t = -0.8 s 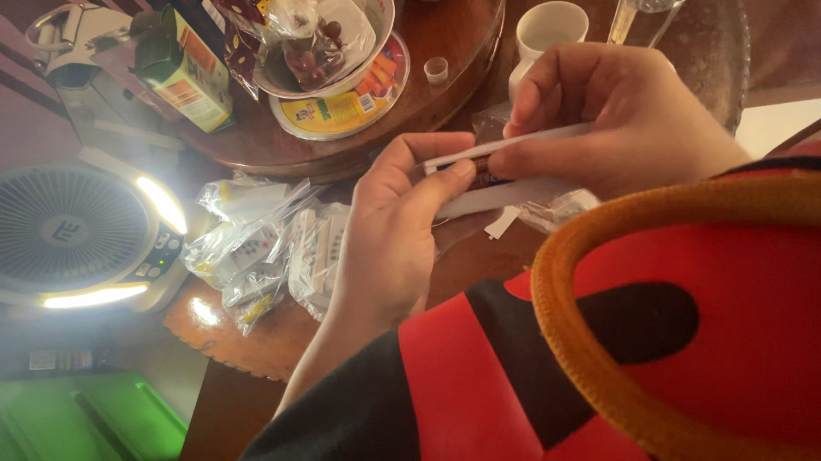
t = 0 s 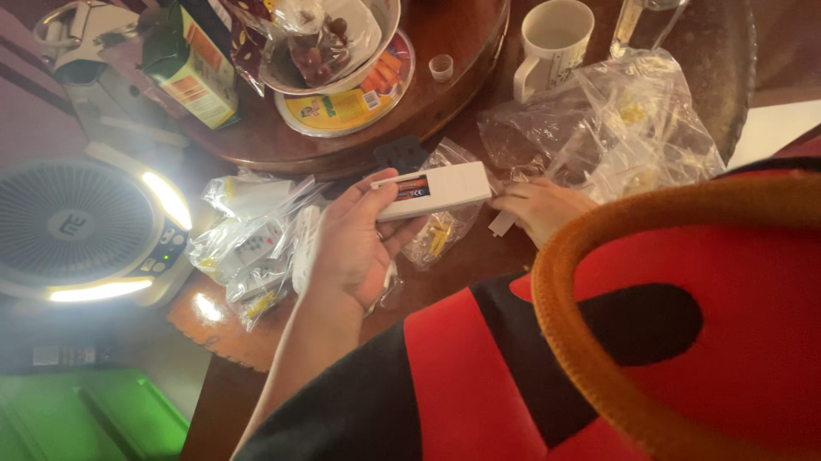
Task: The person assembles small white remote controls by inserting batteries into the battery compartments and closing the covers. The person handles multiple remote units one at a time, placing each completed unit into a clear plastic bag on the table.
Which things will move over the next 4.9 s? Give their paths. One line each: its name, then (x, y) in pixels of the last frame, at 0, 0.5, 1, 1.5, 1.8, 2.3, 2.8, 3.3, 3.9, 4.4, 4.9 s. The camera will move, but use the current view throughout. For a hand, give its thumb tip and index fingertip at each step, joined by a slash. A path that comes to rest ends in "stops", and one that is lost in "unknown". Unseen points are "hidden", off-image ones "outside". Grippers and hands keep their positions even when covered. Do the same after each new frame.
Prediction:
white remote control: (431, 191) (439, 163) (474, 211) (416, 177) (423, 174) (428, 152) (415, 133) (371, 106) (403, 136) stops
white battery cover: (503, 222) (509, 222) (510, 178) (491, 202) (486, 199) (498, 182) (499, 160) (458, 132) (456, 147) (453, 149) (446, 143)
left hand: (386, 186)/(393, 174) (391, 176)/(390, 170) (478, 227)/(476, 187) (437, 184)/(416, 158) (441, 176)/(424, 149) (428, 143)/(400, 106) (364, 107)/(381, 81) (305, 75)/(333, 48) (287, 114)/(374, 95) (301, 123)/(367, 106) (312, 127)/(372, 106)
right hand: (517, 223)/(494, 205) (504, 236)/(499, 227) (502, 173)/(493, 179) (496, 201)/(492, 209) (492, 203)/(496, 207) (511, 186)/(510, 186) (533, 161)/(533, 162) (493, 130)/(493, 133) (485, 140)/(507, 124) (486, 141)/(508, 135) (488, 126)/(500, 134)

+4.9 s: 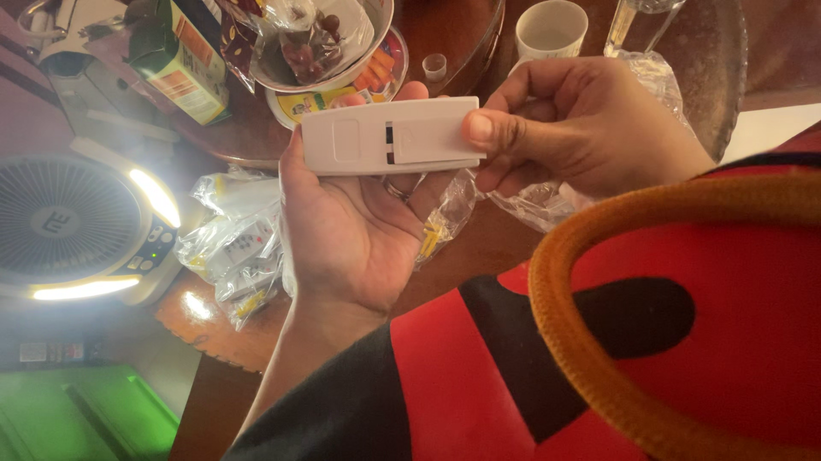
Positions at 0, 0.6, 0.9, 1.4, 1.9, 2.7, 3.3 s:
white remote control: (390, 136) (401, 141) (400, 126) (406, 122) (401, 115) (503, 178) (513, 113)
white battery cover: (437, 141) (450, 149) (452, 138) (458, 133) (438, 120) hidden hidden
left hand: (301, 122)/(362, 102) (298, 117)/(364, 102) (305, 95)/(357, 74) (427, 142)/(347, 73) (397, 127)/(326, 55) (433, 141)/(458, 117) (453, 173)/(464, 157)
right hand: (479, 124)/(492, 133) (475, 146)/(471, 151) (481, 139)/(476, 139) (494, 129)/(482, 117) (489, 125)/(457, 110) (497, 154)/(507, 185) (523, 97)/(553, 69)

